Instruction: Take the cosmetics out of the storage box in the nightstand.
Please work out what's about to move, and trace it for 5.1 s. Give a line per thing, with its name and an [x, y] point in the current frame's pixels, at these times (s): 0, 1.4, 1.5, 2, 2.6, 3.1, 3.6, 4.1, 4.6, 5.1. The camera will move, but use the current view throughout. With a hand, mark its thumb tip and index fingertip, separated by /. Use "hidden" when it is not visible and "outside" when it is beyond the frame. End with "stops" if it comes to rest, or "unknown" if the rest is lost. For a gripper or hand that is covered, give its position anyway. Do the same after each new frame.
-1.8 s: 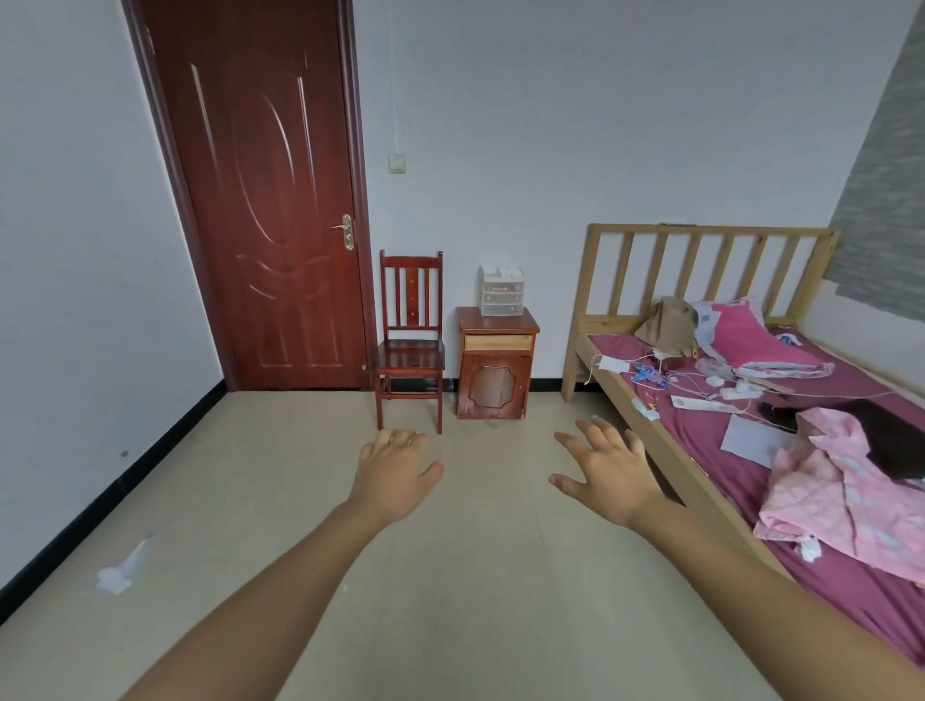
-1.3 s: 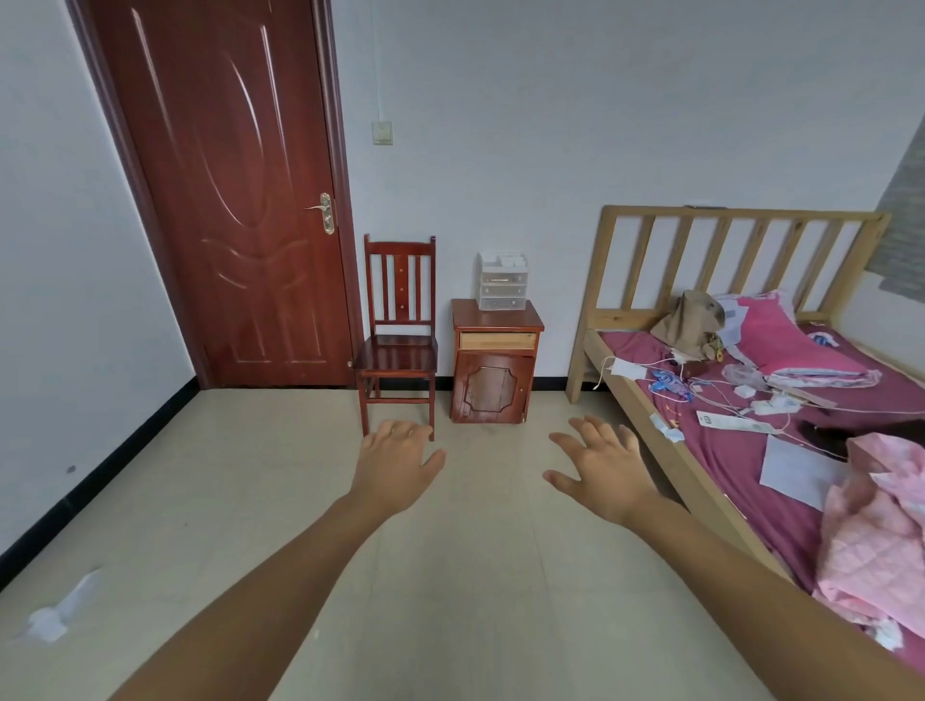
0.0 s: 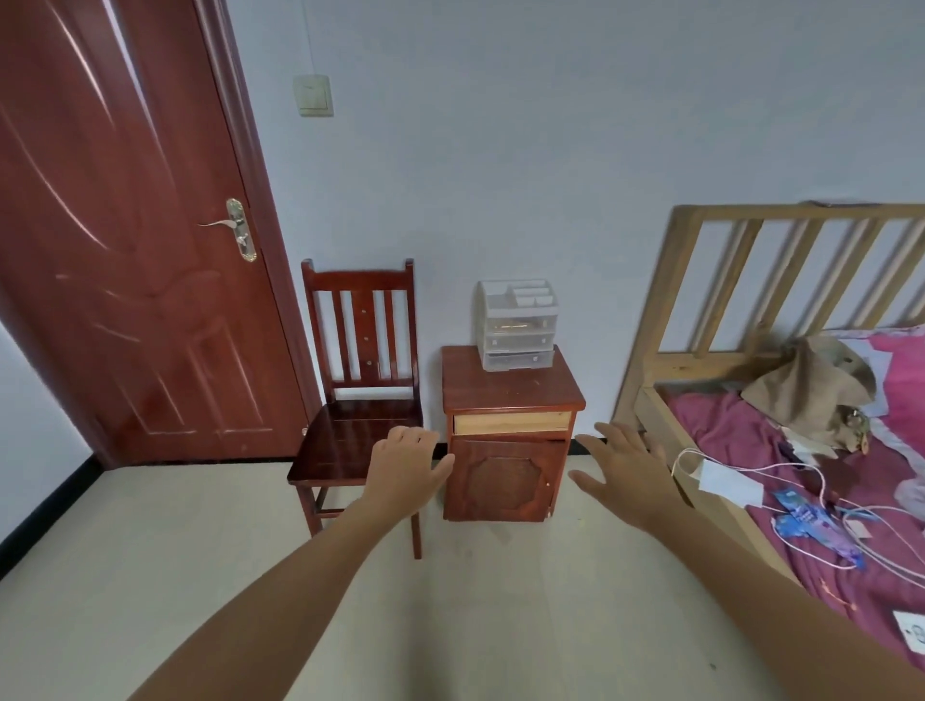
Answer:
left hand: [451, 448]/[439, 434] [496, 322]/[485, 322] [495, 322]/[485, 323] [503, 334]/[494, 340] [506, 325]/[505, 339] [500, 309]/[500, 327] [501, 310]/[498, 321] [498, 333]/[496, 333] [500, 342]/[494, 347] [502, 332]/[495, 335]
right hand: [569, 466]/[574, 431] [546, 313]/[549, 307] [541, 308]/[546, 307] [545, 322]/[546, 321] [544, 325]/[543, 332] [534, 310]/[526, 323] [533, 308]/[529, 326] [540, 327]/[536, 338] [544, 337]/[539, 347] [541, 328]/[536, 335]

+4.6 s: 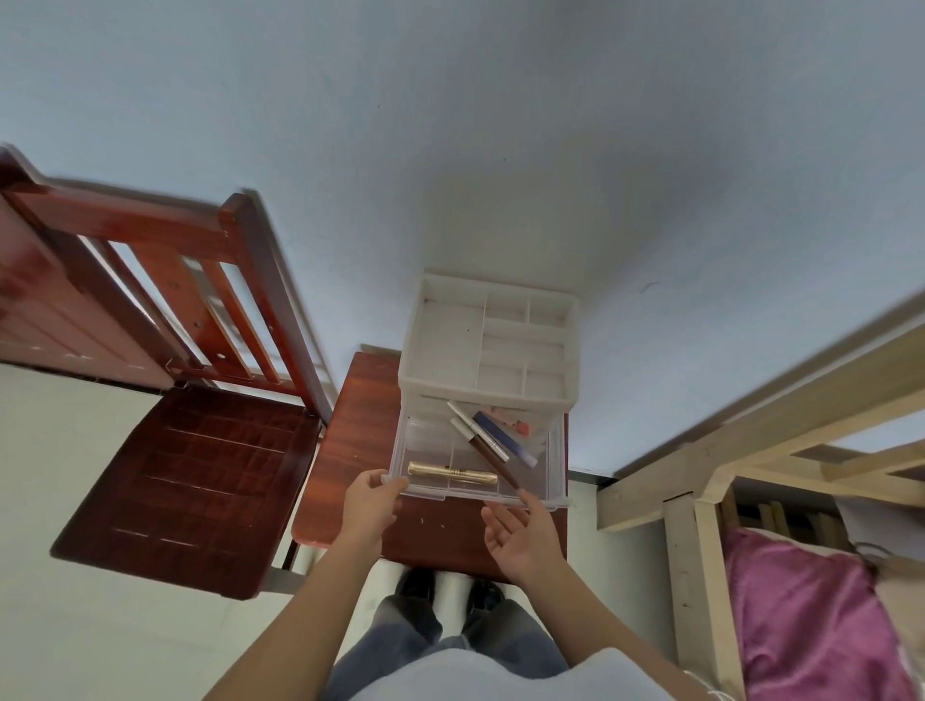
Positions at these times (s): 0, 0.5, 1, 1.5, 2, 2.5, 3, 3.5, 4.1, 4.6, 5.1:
clear plastic organizer drawer: [481, 455] [479, 459] [479, 459] [479, 459] [479, 459] [479, 459] [479, 459] [484, 437] [486, 407] [487, 408] hidden
bunch of gold, silver and brown cosmetic sticks: [465, 463] [465, 463] [465, 463] [455, 437] [460, 423] [409, 403] [369, 473] [381, 444] [408, 362] [332, 394] outside
pair of blue and pink cosmetic tubes: [506, 435] [506, 435] [506, 435] [486, 429] [493, 423] [531, 447] [518, 520] [525, 479] [520, 417] [461, 431] [327, 529]
left hand: [406, 477]/[395, 472] [410, 466]/[400, 454] [447, 469]/[453, 442] [442, 465]/[453, 432] [440, 449]/[443, 433] [398, 456]/[393, 455] [389, 493]/[386, 493] [399, 458]/[394, 461] [415, 417]/[419, 405] [366, 446]/[361, 449] [201, 661]/[198, 665]
right hand: [508, 491]/[496, 496] [505, 479]/[487, 496] [496, 448]/[501, 431] [504, 448]/[503, 428] [511, 445]/[512, 440] [529, 477]/[529, 472] [523, 528]/[514, 527] [526, 483]/[517, 484] [521, 439]/[519, 437] [471, 448]/[463, 447] [335, 498]/[326, 502]

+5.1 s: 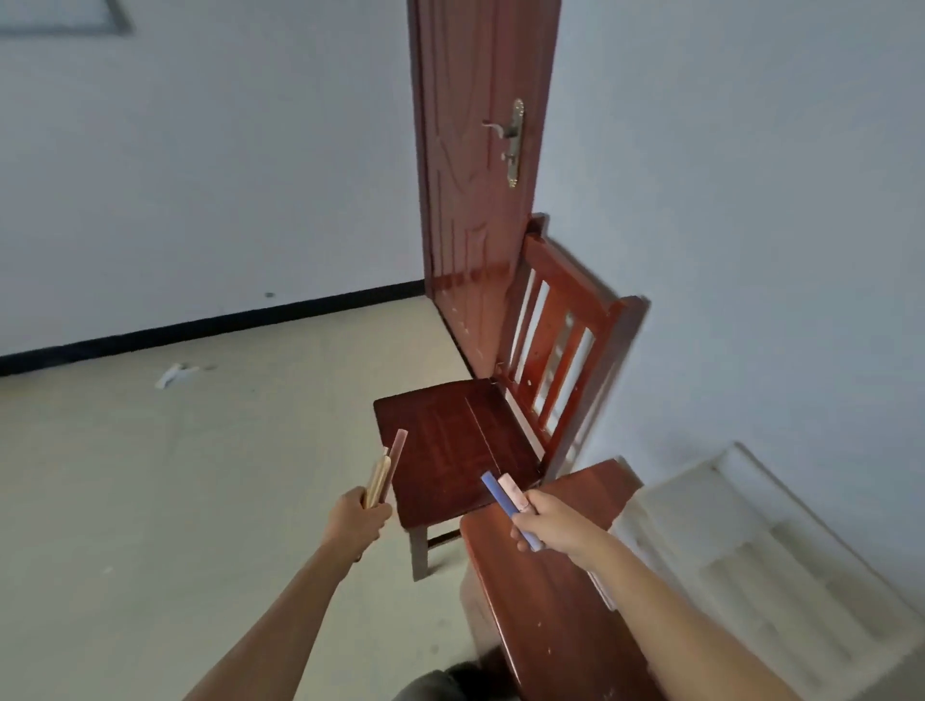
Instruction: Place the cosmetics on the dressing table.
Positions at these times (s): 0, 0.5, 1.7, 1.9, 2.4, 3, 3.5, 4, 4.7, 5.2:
bunch of gold, silver and brown cosmetic sticks: [382, 478] [192, 649] outside outside outside hidden hidden hidden hidden hidden
pair of blue and pink cosmetic tubes: [512, 504] [358, 575] outside outside outside outside hidden hidden hidden hidden
left hand: [384, 508]/[382, 508] [212, 695]/[206, 694] outside outside outside unknown
right hand: [515, 515]/[507, 511] [359, 576]/[368, 584] outside outside outside outside unknown

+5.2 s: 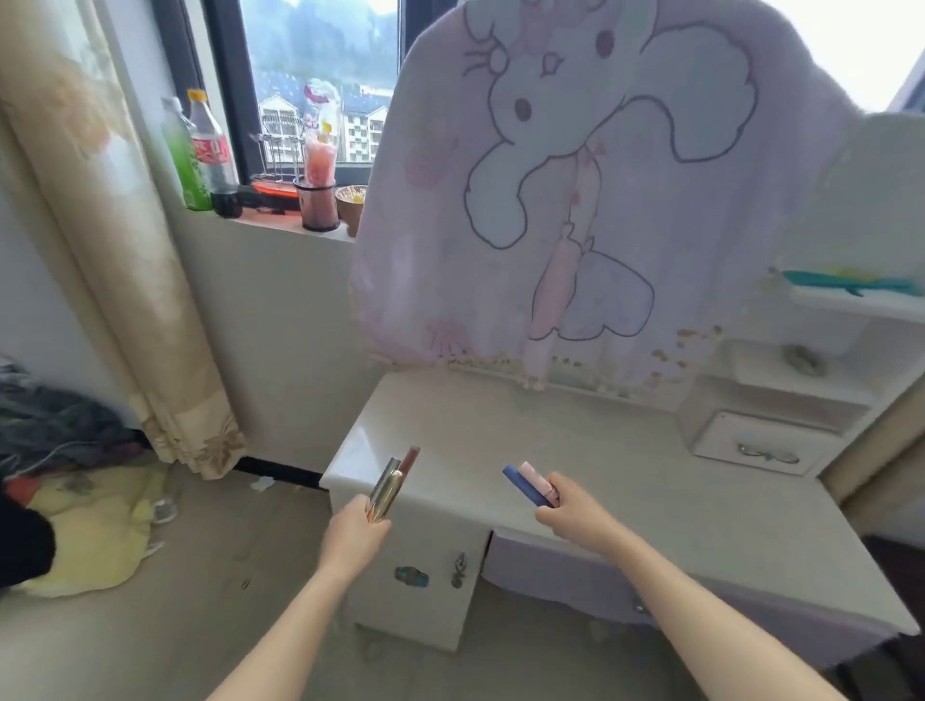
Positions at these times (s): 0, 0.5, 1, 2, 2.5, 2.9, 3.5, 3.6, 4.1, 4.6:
bunch of gold, silver and brown cosmetic sticks: [389, 490] [408, 423] [408, 395] [417, 402] [424, 409] [421, 414] stops
pair of blue and pink cosmetic tubes: [532, 487] [503, 436] [473, 415] [461, 404] [458, 414] [442, 407] stops
left hand: [378, 522]/[371, 526] [402, 444]/[396, 441] [404, 409]/[400, 407] [415, 409]/[402, 402] [414, 406]/[402, 413] [414, 411]/[404, 415] [413, 408]/[410, 408] [413, 407]/[410, 407] [470, 445]/[470, 450] [548, 546]/[542, 544]
right hand: [541, 511]/[552, 503] [508, 454]/[515, 445] [474, 430]/[481, 423] [459, 417]/[466, 410] [452, 419]/[455, 421] [437, 413]/[438, 421] [450, 411]/[459, 420] [460, 413]/[470, 420] [515, 476]/[532, 463] [611, 611]/[628, 600]

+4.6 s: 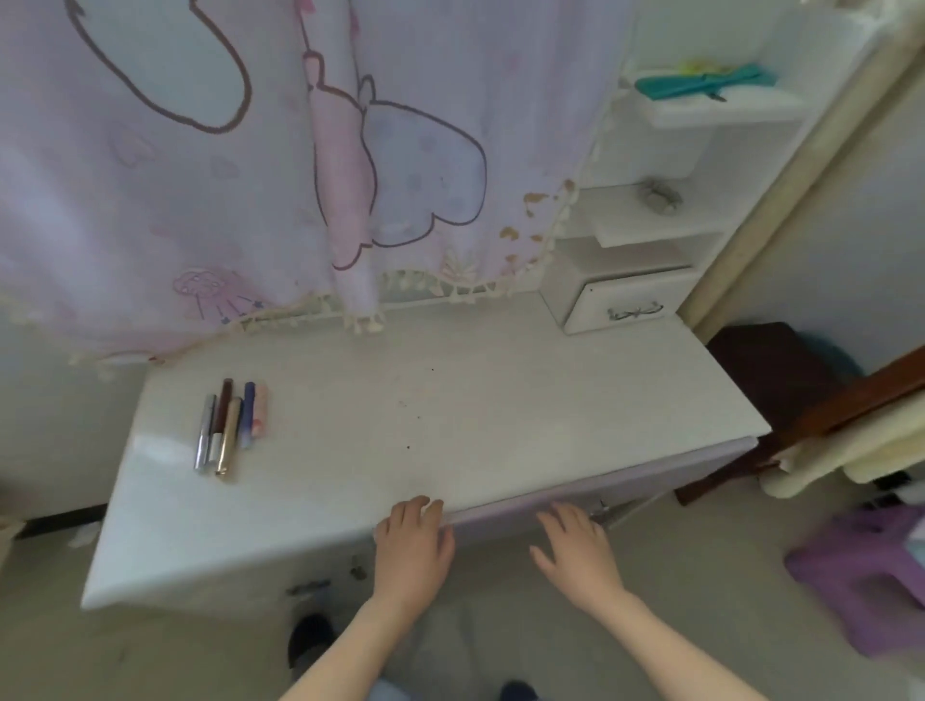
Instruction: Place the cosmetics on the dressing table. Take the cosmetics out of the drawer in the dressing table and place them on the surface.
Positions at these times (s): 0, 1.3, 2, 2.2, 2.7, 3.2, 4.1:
wide lilac-fronted drawer: [607, 494] [578, 500] [603, 542] [603, 542] [599, 555] stops
small round red jar: hidden hidden [532, 586] [532, 586] [532, 586] [532, 586] [513, 572]
left hand: [447, 549]/[440, 539] [466, 572]/[455, 533] [477, 655]/[480, 631] [479, 658]/[480, 635] [479, 683]/[483, 659] outside/[491, 674] [475, 579]/[454, 543]
right hand: [534, 575]/[547, 546] [575, 543]/[565, 515] [618, 623]/[599, 590] [618, 628]/[600, 593] [618, 615]/[621, 608] [606, 589]/[610, 577] [507, 573]/[507, 556]

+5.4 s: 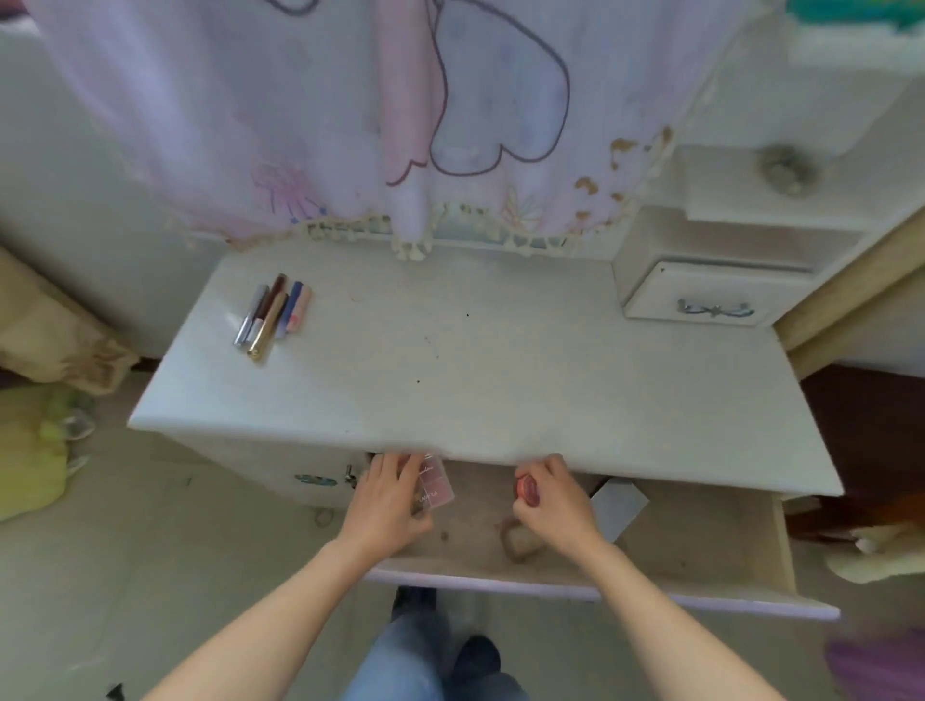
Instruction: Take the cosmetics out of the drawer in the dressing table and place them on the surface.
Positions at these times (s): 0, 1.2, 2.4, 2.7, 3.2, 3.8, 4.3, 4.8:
small square eyeshadow palette: [431, 484] [343, 310] stops
small round red jar: [526, 490] [387, 314] stops
foundation bottle with black cap: [526, 538] [526, 538] [526, 538] [526, 538] [526, 538] [544, 527] [535, 525] [515, 502]
left hand: [426, 521]/[419, 460] [335, 323]/[344, 289] [475, 424]/[482, 405] [541, 543]/[539, 539] [538, 524]/[533, 499] [534, 543]/[532, 514] [526, 539]/[521, 512] [518, 516]/[508, 488]
right hand: [519, 500]/[516, 479] [387, 317]/[387, 296] [561, 438]/[562, 436] [640, 539]/[641, 536] [625, 528]/[629, 503] [630, 540]/[604, 499] [621, 539]/[596, 501] [616, 552]/[605, 491]

